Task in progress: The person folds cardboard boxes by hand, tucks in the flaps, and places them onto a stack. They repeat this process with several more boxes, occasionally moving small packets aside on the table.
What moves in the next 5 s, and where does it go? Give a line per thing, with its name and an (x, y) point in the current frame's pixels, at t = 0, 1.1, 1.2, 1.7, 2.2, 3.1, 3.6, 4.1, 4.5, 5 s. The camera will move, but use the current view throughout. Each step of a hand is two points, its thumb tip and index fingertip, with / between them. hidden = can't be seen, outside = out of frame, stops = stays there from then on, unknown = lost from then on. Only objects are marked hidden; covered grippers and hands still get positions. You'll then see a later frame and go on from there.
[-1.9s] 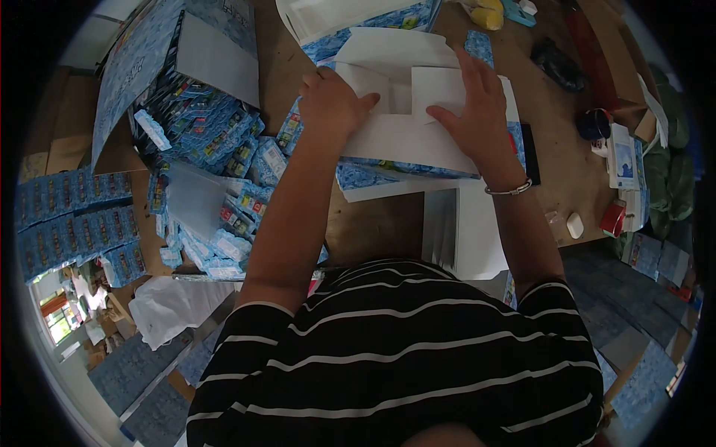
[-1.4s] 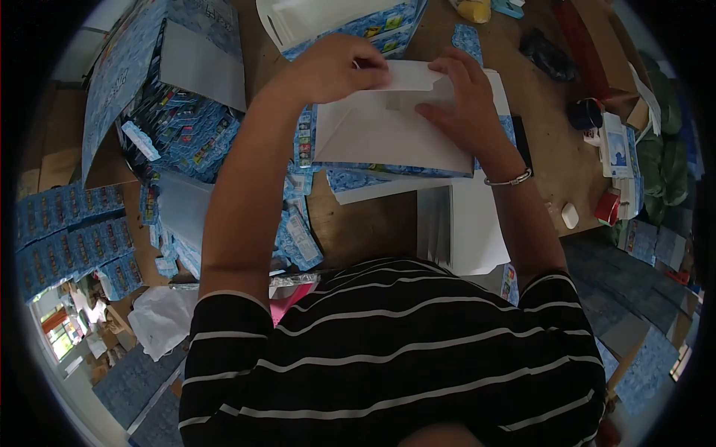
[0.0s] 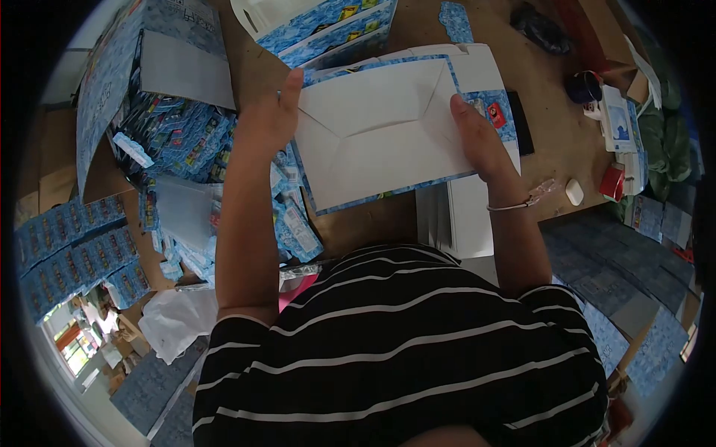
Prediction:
blue and white cardboard box: (383, 132) (475, 124) (469, 124) (455, 133) (438, 101) (422, 94) hidden hidden outside outside
clear plastic sheet: (185, 210) (185, 210) (185, 210) (187, 202) (241, 133) hidden hidden hidden hidden hidden
left hand: (312, 81)/(295, 90) (255, 178)/(220, 166) (217, 204)/(181, 195) (199, 225)/(183, 211) (180, 208)/(181, 190) (324, 130)/(314, 124) (152, 128)/(170, 95) (184, 10)/(203, 6) outside outside/(248, 1)
right hand: (455, 96)/(452, 104) (525, 171)/(534, 154) (528, 182)/(537, 167) (507, 194)/(517, 170) (520, 140)/(523, 119) (486, 136)/(478, 133) outside outside outside outside

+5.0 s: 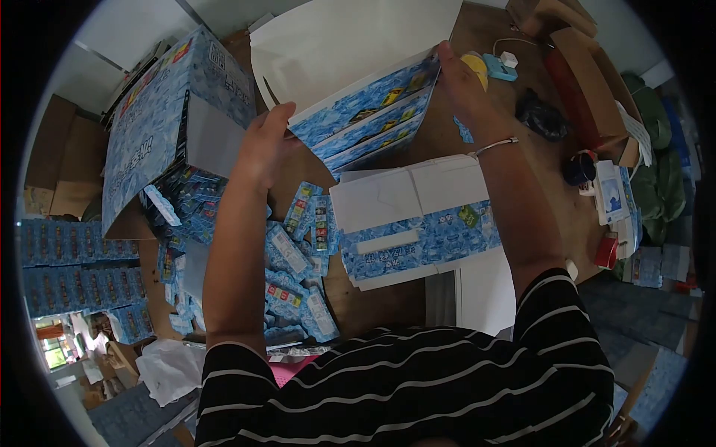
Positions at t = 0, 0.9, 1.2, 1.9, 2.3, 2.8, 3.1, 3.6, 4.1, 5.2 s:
blue and white cardboard box: (352, 67) (350, 68) (347, 69) (363, 81) stops
blue and white cardboard box: (416, 223) (416, 223) (416, 223) (421, 223) (453, 242) (481, 329) (469, 344) (502, 313) (315, 136) (397, 212)
left hand: (288, 102)/(301, 108) (286, 100)/(295, 105) (281, 90)/(291, 98) (335, 215)/(319, 210) (408, 273)/(373, 225) (470, 364)/(458, 327) (405, 374)/(386, 366) (428, 357)/(426, 298) unknown
right hand: (442, 45)/(418, 57) (427, 42)/(417, 58) (422, 47)/(415, 62) (474, 219)/(505, 193) (529, 289)/(531, 261) (540, 436)/(507, 373) (521, 397)/(523, 360) (575, 348)/(563, 312) (569, 127)/(556, 108) (469, 298)/(472, 242)

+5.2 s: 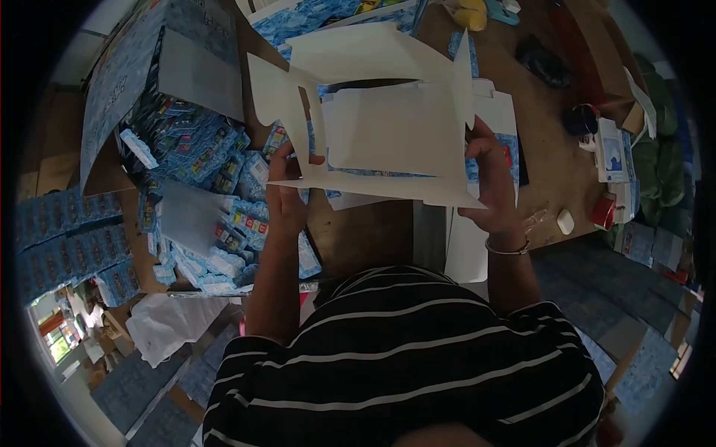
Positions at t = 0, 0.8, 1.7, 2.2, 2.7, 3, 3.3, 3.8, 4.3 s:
blue and white cardboard box: (380, 123) (386, 125) (372, 120) (369, 122) (373, 126) (384, 134) (381, 132) (378, 132) (391, 147)
left hand: (291, 178)/(298, 141) (320, 158)/(283, 135) (288, 108)/(308, 111) (344, 128)/(287, 104) (321, 33)/(336, 29) (378, 126)/(384, 103) (376, 115)/(382, 102) (329, 112)/(300, 107) (363, 129)/(312, 84)
right hand: (464, 210)/(467, 150) (451, 144)/(477, 111) (425, 126)/(424, 96) (421, 124)/(422, 91) (426, 122)/(419, 96) (433, 111)/(442, 85) (439, 116)/(456, 94) (432, 128)/(445, 116) (436, 162)/(460, 134)

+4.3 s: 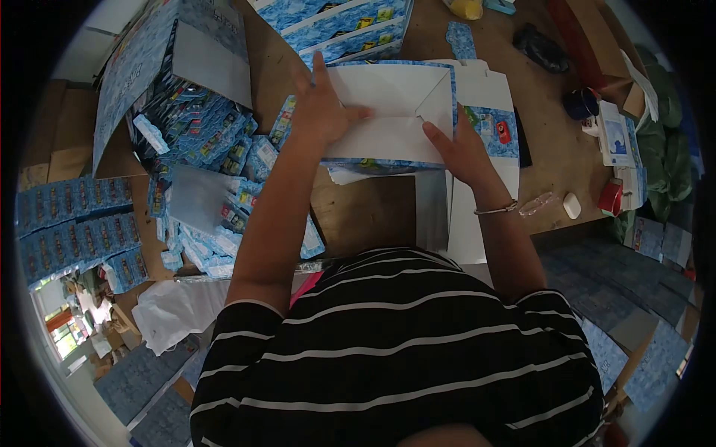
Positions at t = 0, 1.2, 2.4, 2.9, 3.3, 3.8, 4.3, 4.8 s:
blue and white cardboard box: (386, 116) (434, 105) (402, 102) (397, 98) (400, 98) (393, 101) stops
clear plastic sheet: (197, 198) (197, 198) (197, 199) (190, 163) (240, 162) (287, 152) (308, 148) (287, 153)
left hand: (359, 100)/(312, 61) (346, 207)/(348, 188) (196, 216)/(182, 207) (174, 197)/(172, 195) (222, 160)/(221, 161) (282, 143)/(282, 143) (312, 142)/(313, 141) (274, 152)/(275, 153)
right hand: (427, 125)/(453, 104) (489, 140)/(493, 129) (469, 119)/(480, 109) (454, 116)/(457, 108) stops

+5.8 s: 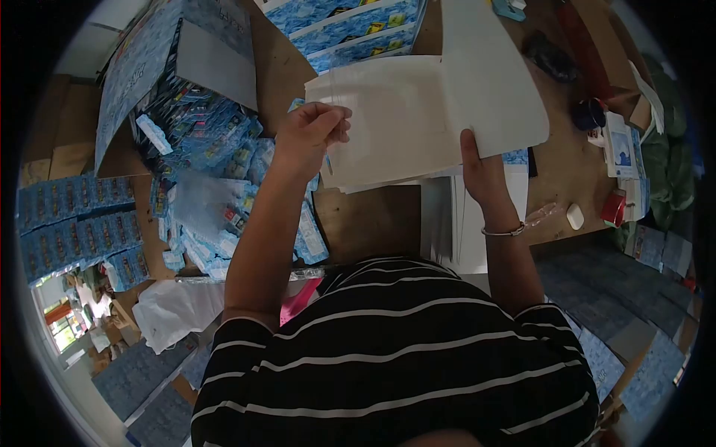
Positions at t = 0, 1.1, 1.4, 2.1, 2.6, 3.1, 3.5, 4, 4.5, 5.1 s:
blue and white cardboard box: (412, 117) hidden hidden hidden hidden hidden hidden hidden outside outside
blue and white cardboard box: (419, 122) (419, 122) (419, 122) (419, 122) (419, 122) (419, 122) (419, 122) (419, 122) (422, 131) (518, 186)
left hand: (335, 115)/(339, 109) (94, 81)/(134, 47) outside outside outside outside outside outside (300, 96)/(299, 102) (461, 194)/(437, 111)

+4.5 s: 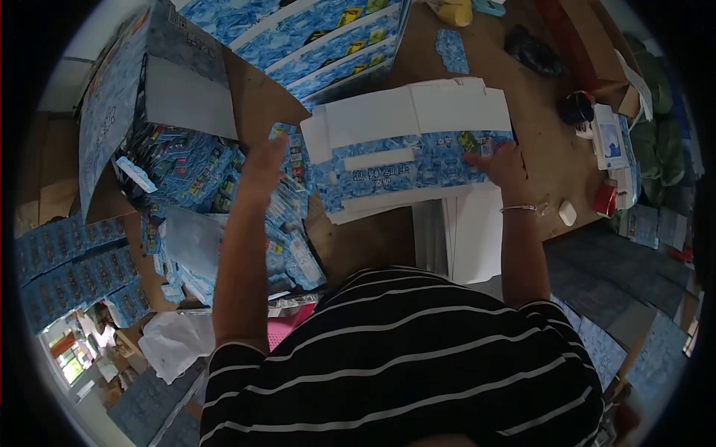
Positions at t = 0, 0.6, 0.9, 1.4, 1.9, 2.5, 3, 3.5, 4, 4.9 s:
blue and white cardboard box: (408, 151) (512, 227) (497, 289) (477, 316) (490, 277) (192, 131) (368, 95) (386, 118) (380, 111) (429, 119)
left hand: (278, 134)/(278, 137) (454, 246)/(426, 155) (465, 281)/(471, 212) (488, 270)/(497, 215) (465, 287)/(454, 239) unknown
right hand: (476, 157)/(503, 142) (543, 316)/(549, 277) (552, 389)/(506, 270) (499, 389)/(527, 269) (530, 358)/(557, 286) (500, 34)/(486, 13) (489, 117)/(471, 91) (472, 168)/(464, 142) (461, 162)/(465, 129) (503, 158)/(511, 142)

